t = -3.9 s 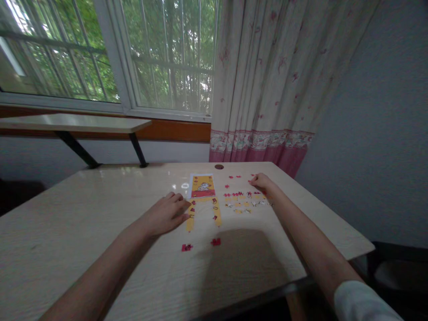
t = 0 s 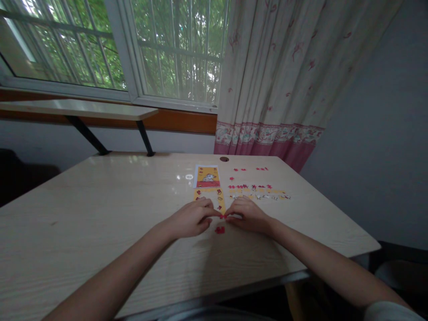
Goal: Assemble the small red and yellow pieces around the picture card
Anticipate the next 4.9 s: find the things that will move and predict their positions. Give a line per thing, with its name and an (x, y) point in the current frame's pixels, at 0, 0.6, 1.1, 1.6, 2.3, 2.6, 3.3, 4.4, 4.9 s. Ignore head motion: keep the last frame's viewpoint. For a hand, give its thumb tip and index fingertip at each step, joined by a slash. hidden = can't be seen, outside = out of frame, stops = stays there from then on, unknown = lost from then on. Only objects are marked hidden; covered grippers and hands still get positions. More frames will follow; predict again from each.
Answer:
red puzzle piece: (266, 169) (266, 169) (266, 169) (265, 168) (270, 177) (258, 175) (209, 197) (196, 223) (194, 222)
left hand: (208, 221)/(222, 217) (209, 220)/(219, 221) (205, 212)/(214, 210) (194, 200)/(200, 200) (194, 198)/(199, 199) (195, 199)/(201, 198) (206, 196)/(204, 202) (193, 216)/(195, 193) (193, 219)/(195, 193)
right hand: (226, 220)/(225, 218) (227, 220)/(227, 220) (235, 193)/(233, 193) (267, 172)/(262, 170) (267, 182)/(273, 181) (257, 176)/(259, 174) (212, 197)/(212, 195) (202, 221)/(202, 222) (200, 221)/(201, 222)

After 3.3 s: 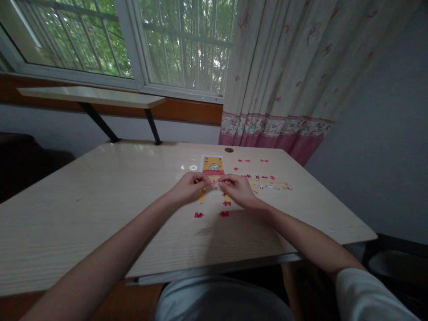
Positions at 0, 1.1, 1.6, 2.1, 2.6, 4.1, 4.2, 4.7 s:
red puzzle piece: (215, 183) (203, 206) stops
left hand: (211, 183)/(210, 188) (199, 201)/(201, 180) (200, 203)/(201, 180) (200, 203)/(201, 180) (200, 203)/(202, 180) (204, 203)/(203, 178) (204, 203)/(203, 178) (203, 199)/(200, 178)
right hand: (218, 184)/(217, 182) (207, 205)/(208, 206) (206, 205)/(206, 206) (206, 205)/(205, 204) (204, 207)/(206, 206) (238, 169)/(239, 169) (237, 170)/(237, 170) (239, 173)/(238, 172)

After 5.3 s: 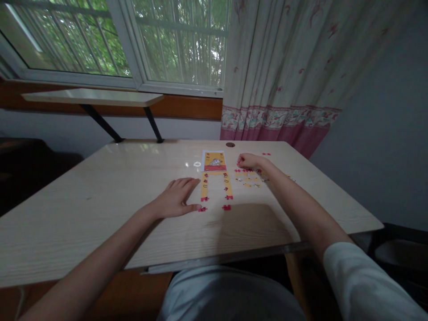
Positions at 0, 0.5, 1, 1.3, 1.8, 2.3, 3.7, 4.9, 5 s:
red puzzle piece: (239, 164) (220, 173) (203, 202) stops
left hand: (200, 207)/(199, 182) (202, 208)/(198, 181) (204, 211)/(199, 182) (204, 210)/(200, 182) (204, 209)/(200, 182) (203, 209)/(200, 183) (200, 208)/(204, 207) (199, 209)/(205, 203) (199, 209)/(205, 203)
right hand: (242, 168)/(239, 167) (220, 175)/(220, 173) (204, 204)/(202, 202) (205, 202)/(202, 201) (204, 202)/(203, 201) (203, 202)/(201, 199) (229, 188)/(226, 185) (233, 199)/(236, 197) (233, 200)/(236, 197)

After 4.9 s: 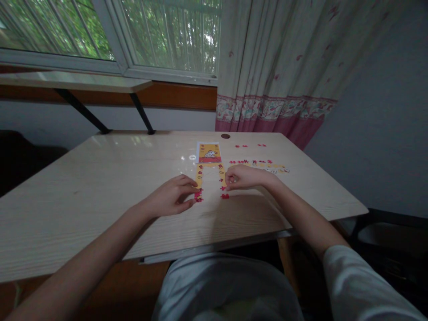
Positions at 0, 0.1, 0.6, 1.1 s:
right hand: (228, 190)/(231, 189) (228, 191)/(231, 189) (226, 186)/(229, 186) (240, 148)/(239, 148)

